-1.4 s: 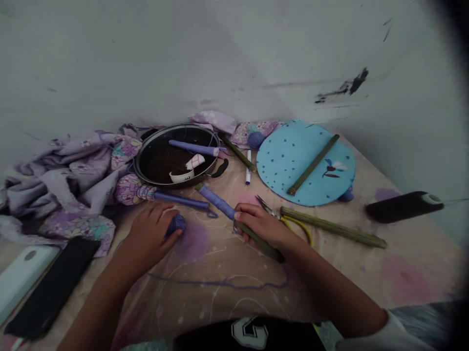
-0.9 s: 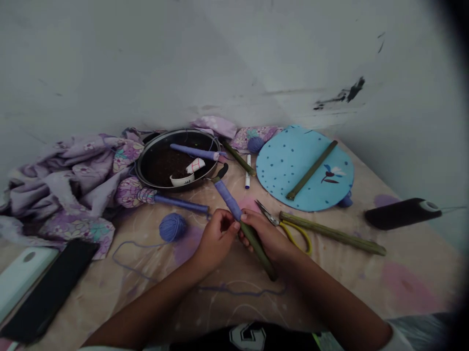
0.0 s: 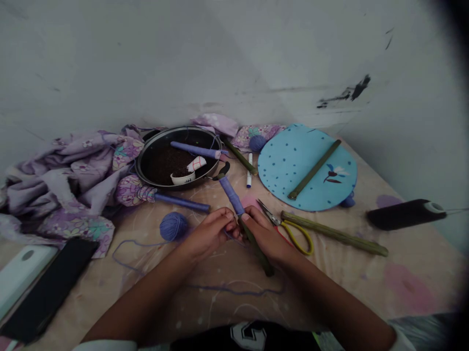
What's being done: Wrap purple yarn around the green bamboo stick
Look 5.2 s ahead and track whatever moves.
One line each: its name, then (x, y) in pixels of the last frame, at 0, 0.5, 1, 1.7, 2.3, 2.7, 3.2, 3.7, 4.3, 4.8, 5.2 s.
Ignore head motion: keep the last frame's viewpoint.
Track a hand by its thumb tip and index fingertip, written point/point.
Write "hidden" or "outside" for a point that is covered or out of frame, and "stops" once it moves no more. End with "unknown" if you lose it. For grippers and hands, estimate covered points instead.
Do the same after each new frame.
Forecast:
left hand: (236, 215)/(230, 224) (240, 217)/(235, 219) (240, 216)/(237, 215) (243, 220)/(241, 225) (241, 217)/(238, 228) (239, 216)/(236, 228) (241, 217)/(240, 220) (237, 214)/(236, 225) (244, 224)/(244, 223) (240, 216)/(239, 225) (243, 220)/(242, 222)
right hand: (241, 214)/(240, 221) (244, 214)/(243, 223) (239, 222)/(238, 225) (242, 218)/(238, 231) (242, 215)/(239, 231) (241, 215)/(238, 233) (244, 214)/(237, 226) (243, 215)/(238, 229) (245, 215)/(239, 234) (241, 218)/(241, 225) (244, 217)/(243, 227)

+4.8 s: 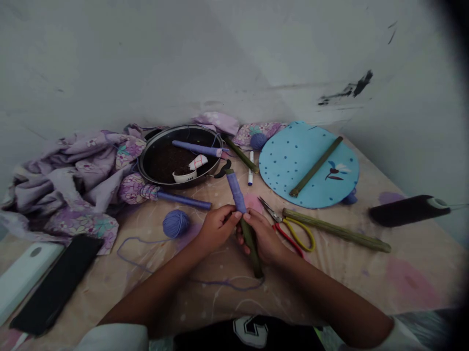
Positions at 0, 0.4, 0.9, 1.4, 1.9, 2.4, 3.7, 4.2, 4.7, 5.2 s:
left hand: (241, 213)/(240, 222) (245, 217)/(243, 219) (243, 213)/(241, 219) (244, 213)/(241, 217) (246, 215)/(243, 218) (242, 214)/(237, 217) stops

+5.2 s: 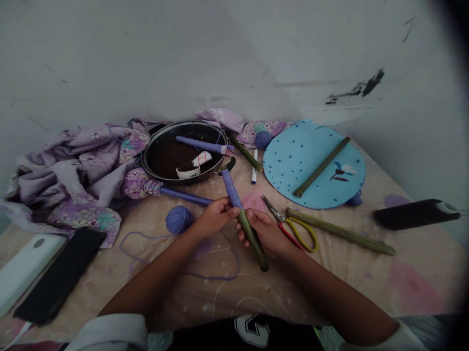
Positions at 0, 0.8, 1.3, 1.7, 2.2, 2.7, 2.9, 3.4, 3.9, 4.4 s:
green bamboo stick half wrapped in purple yarn: (243, 215) (242, 214) (242, 214) (242, 212) (244, 213) (244, 212) (243, 214) (239, 224) (243, 228) (251, 220)
right hand: (246, 211)/(241, 221) (245, 215)/(243, 215) (246, 214)/(243, 217) (247, 214)/(244, 217) (249, 213)/(244, 218) (249, 212)/(243, 217) (247, 211)/(239, 225) (248, 213)/(248, 224) (236, 225)/(240, 213) (247, 214)/(248, 211)

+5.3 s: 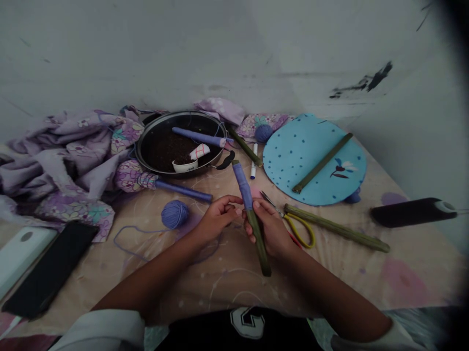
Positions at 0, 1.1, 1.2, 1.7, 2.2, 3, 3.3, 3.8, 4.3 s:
left hand: (244, 210)/(243, 204) (243, 209)/(241, 208) (245, 210)/(242, 208) (246, 211)/(246, 211) (247, 213)/(247, 212) (248, 212)/(241, 211) (248, 215)/(244, 213) (247, 214)/(247, 212) (246, 213)/(243, 210)
right hand: (253, 203)/(249, 205) (244, 207)/(241, 213) (245, 209)/(242, 214) (247, 208)/(242, 216) (247, 208)/(242, 220) (243, 212)/(243, 224) (245, 209)/(244, 225) (247, 210)/(244, 222) (243, 213)/(241, 221)

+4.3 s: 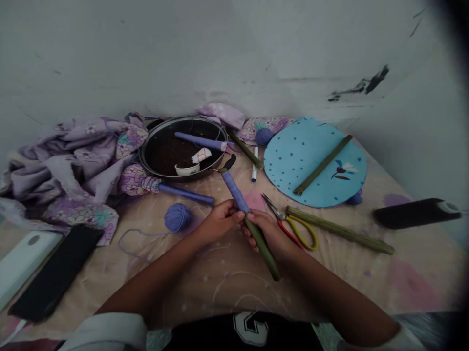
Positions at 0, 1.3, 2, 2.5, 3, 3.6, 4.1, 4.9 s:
left hand: (247, 215)/(244, 213) (245, 213)/(244, 210) (243, 212)/(246, 205) (244, 209)/(246, 202) (248, 214)/(249, 215) (249, 215)/(248, 216) stops
right hand: (245, 215)/(243, 224) (245, 215)/(241, 216) (241, 217)/(246, 212) (243, 219)/(248, 213) (250, 214)/(247, 218) (249, 213)/(246, 219) (249, 215)/(243, 226) (250, 222)/(244, 224)

